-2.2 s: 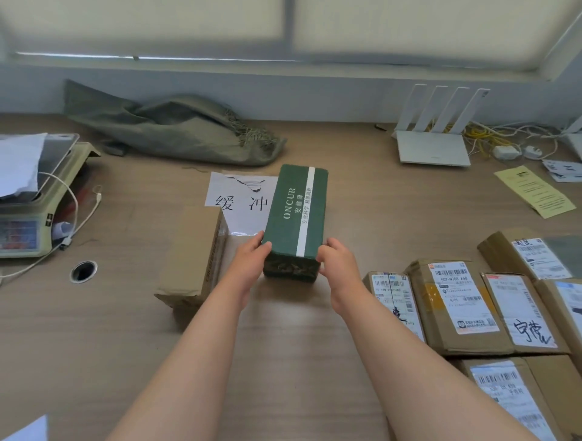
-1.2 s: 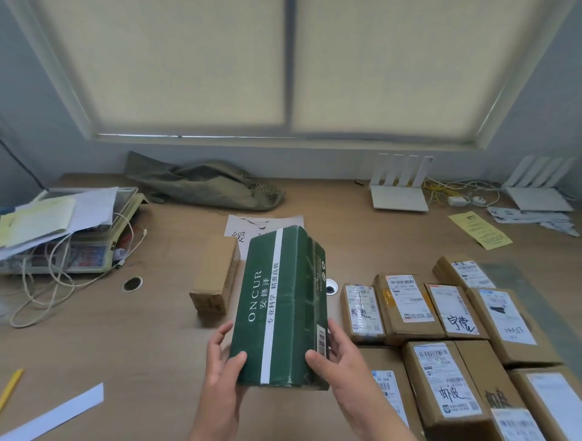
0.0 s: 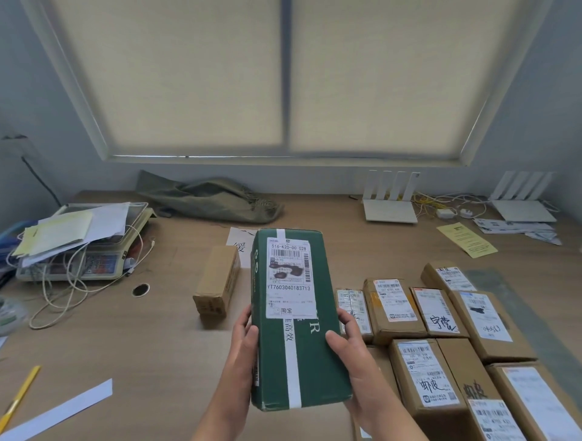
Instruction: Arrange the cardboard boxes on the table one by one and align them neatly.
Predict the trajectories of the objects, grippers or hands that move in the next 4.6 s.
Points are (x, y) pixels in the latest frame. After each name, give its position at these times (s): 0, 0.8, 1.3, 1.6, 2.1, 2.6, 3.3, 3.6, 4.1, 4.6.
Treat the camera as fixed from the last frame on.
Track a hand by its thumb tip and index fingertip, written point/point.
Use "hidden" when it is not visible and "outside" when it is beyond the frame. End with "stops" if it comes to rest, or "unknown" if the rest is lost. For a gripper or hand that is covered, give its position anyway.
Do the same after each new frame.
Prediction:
green ONCUR box: (296, 316) (302, 314) (304, 360) (309, 380) (323, 379) (323, 388) stops
narrow brown cardboard box: (216, 280) (216, 280) (216, 280) (216, 280) (216, 280) (216, 280) (216, 280) (218, 276) (224, 290) (231, 294)
left hand: (266, 319)/(261, 300) (278, 321)/(287, 298) (291, 365)/(291, 347) (297, 389)/(293, 366) (316, 381)/(306, 360) (278, 351)/(269, 328) (200, 288)/(195, 278) (202, 292)/(204, 279) (207, 303)/(206, 299) (208, 319)/(211, 310)
right hand: (322, 337)/(323, 312) (317, 328)/(326, 302) (317, 370)/(325, 346) (325, 391)/(329, 364) (346, 388)/(347, 361) (321, 343)/(319, 321) (225, 295)/(227, 283) (211, 294)/(209, 281) (221, 306)/(212, 297) (232, 315)/(237, 304)

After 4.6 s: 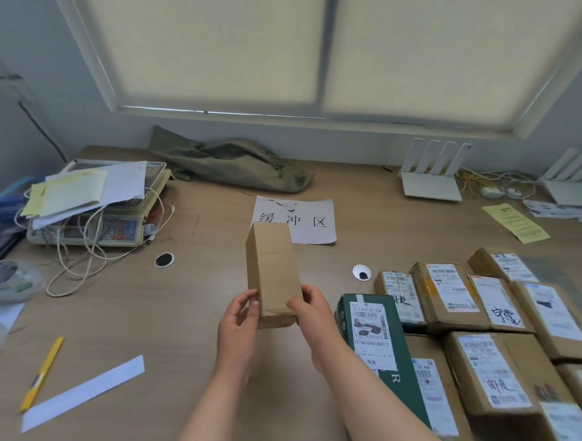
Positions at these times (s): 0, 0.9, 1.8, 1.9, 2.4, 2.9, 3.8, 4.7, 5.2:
narrow brown cardboard box: (274, 273) (370, 321) (385, 299) (388, 303) (397, 303) (403, 333) (377, 331) (309, 353) (315, 355)
left hand: (256, 303)/(260, 293) (406, 383)/(375, 353) (383, 354)/(381, 323) (368, 349)/(370, 320) (421, 365)/(392, 317) (424, 395)/(404, 345) (390, 367)/(372, 333) (306, 381)/(305, 357) (311, 383)/(311, 356)
right hand: (287, 302)/(290, 288) (445, 384)/(446, 338) (456, 385)/(439, 338) (463, 384)/(439, 348) (459, 386)/(446, 330) (459, 406)/(453, 361) (426, 374)/(421, 346) (331, 377)/(324, 369) (321, 397)/(334, 364)

